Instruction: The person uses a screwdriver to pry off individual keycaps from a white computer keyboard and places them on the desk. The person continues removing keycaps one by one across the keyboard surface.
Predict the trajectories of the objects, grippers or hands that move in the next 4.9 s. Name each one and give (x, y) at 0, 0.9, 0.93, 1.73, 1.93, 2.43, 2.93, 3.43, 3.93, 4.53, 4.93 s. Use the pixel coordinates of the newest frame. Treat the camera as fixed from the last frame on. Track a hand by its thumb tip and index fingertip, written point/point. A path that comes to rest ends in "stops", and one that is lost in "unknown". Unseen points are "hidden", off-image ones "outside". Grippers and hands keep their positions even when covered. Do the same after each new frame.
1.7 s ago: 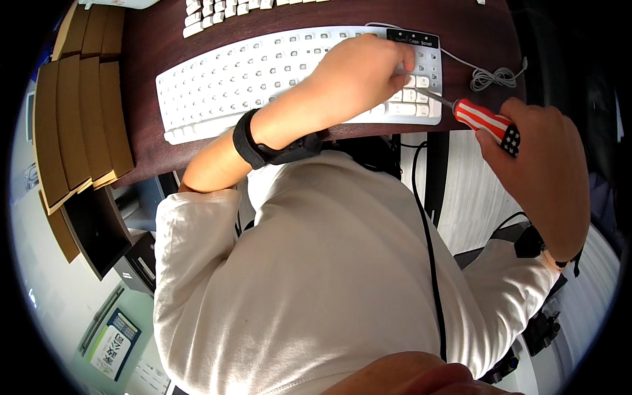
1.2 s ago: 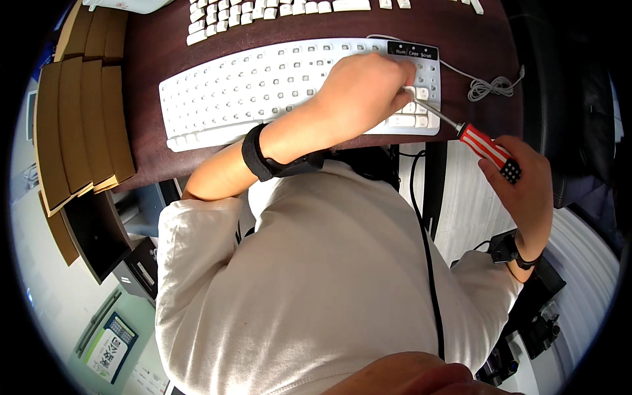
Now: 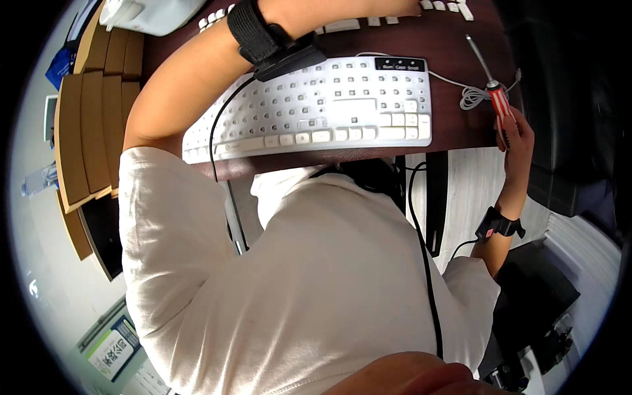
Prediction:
screwdriver with flag-pattern handle: (496, 93) (497, 95) (498, 97) (475, 131) (478, 117) (472, 127) (468, 134) (480, 128) (500, 90) (491, 98) (492, 99)
small white keycap: (411, 106) (411, 106) (411, 106) hidden hidden hidden (412, 107) (412, 104) (436, 24) (424, 4) (416, 16)
left hand: (406, 2)/outside (406, 17)/(394, 7) (408, 19)/(394, 9) (406, 108)/(397, 100) (408, 107)/(400, 98) (410, 107)/(396, 102) (409, 110)/(396, 103) (409, 108)/(396, 100) (434, 20)/(423, 11) (414, 15)/(404, 8) outside
right hand: (504, 112)/(496, 103) (505, 117)/(498, 106) (505, 117)/(499, 106) (497, 150)/(502, 129) (501, 134)/(500, 111) (486, 144)/(487, 124) (476, 151)/(481, 131) (486, 145)/(492, 130) (499, 107)/(501, 93) (492, 115)/(494, 102) (492, 117)/(496, 103)

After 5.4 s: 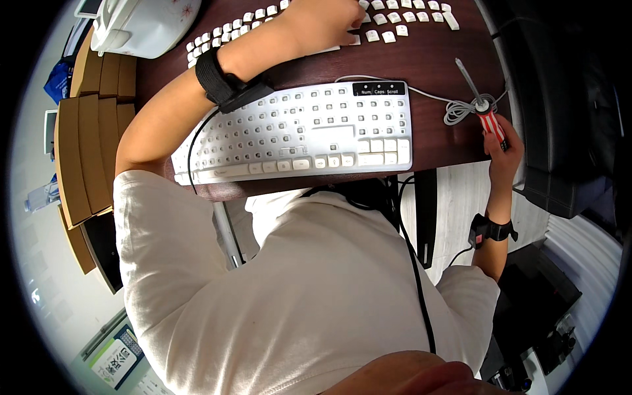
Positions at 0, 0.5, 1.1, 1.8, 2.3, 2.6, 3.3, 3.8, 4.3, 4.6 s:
small white keycap: (355, 39) hidden hidden hidden hidden (361, 56) stops
left hand: (350, 33)/(351, 21) (359, 16)/(351, 17) (365, 20)/(354, 17) (366, 22)/(360, 18) (364, 29)/(359, 22) (353, 56)/(356, 44) (375, 34)/(364, 25) (367, 24)/(359, 15) (340, 28)/(334, 26) (348, 24)/(337, 18)

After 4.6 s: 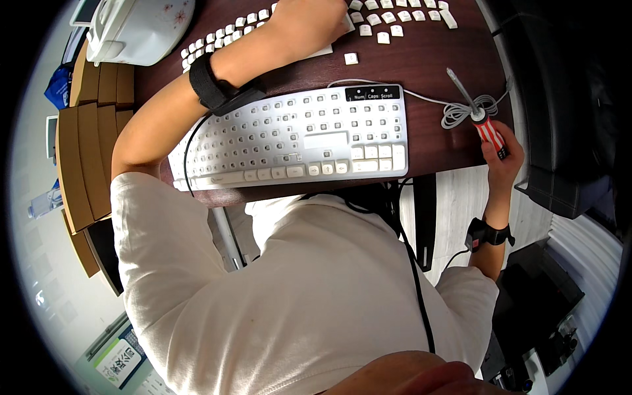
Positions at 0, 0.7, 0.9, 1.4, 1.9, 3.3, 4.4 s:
left hand: (342, 25)/(330, 19) (348, 26)/(338, 12) (347, 27)/(338, 16) (364, 27)/(353, 17) (363, 25)/(353, 17) (381, 27)/(372, 18) (343, 49)/(336, 34)

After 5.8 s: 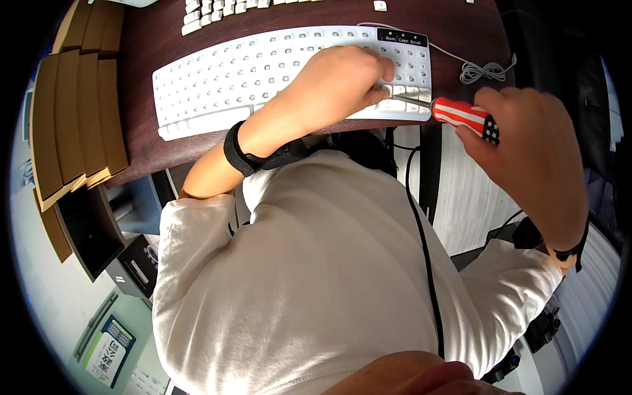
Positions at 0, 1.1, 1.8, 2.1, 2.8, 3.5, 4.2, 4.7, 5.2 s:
screwdriver with flag-pattern handle: (445, 111) (463, 114) (492, 97) (505, 72) (497, 73) (494, 76) (494, 77) (490, 77) (488, 76)
small white keycap: (385, 91) (392, 90) (377, 48) hidden hidden hidden (437, 11) stops
left hand: (383, 91)/(385, 77) (385, 92)/(384, 82) (377, 52)/(373, 40) (411, 7)/outside (420, 4)/outside (441, 13)/(432, 3) outside outside outside
right hand: (471, 127)/(486, 105) (478, 136)/(479, 111) (496, 118)/(500, 100) (502, 87)/(502, 76) (495, 90)/(497, 76) (494, 90)/(495, 79) (493, 92)/(494, 79) stops

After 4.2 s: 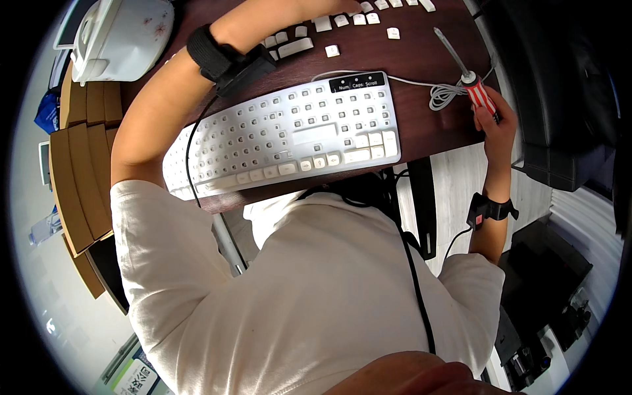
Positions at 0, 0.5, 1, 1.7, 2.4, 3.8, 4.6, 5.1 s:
left hand: (355, 4)/outside (370, 20)/(369, 9) (403, 14)/(397, 2) (410, 12)/outside (358, 24)/(357, 13) (392, 15)/(387, 5) (335, 14)/(338, 6) (328, 19)/(344, 15)

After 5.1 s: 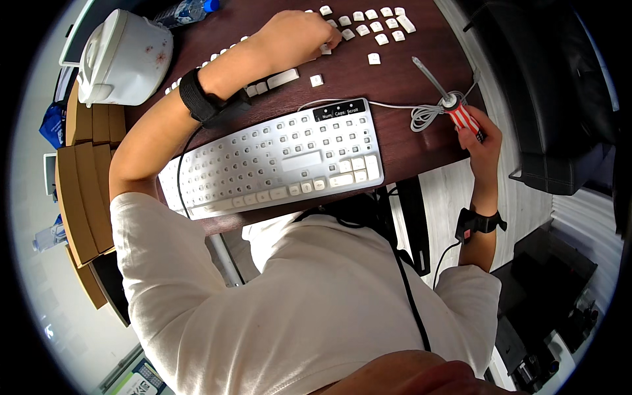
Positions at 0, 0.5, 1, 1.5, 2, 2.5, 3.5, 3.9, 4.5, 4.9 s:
screwdriver with flag-pattern handle: (453, 106) (452, 106) (452, 108) (454, 109) (457, 108) (457, 108) (459, 108) (460, 108) (467, 115) (468, 117)
large white Enter keycap: (326, 49) (326, 49) hidden hidden hidden hidden hidden (306, 49) (303, 52) (299, 51)
left hand: (315, 49)/(330, 43) (317, 47)/(333, 42) (356, 40)/(372, 35) (355, 42)/(373, 37) (362, 39)/(382, 34) (360, 45)/(375, 40) (346, 40)/(357, 29) (295, 53)/(307, 36) (309, 59)/(300, 38) (300, 168)/(296, 125)

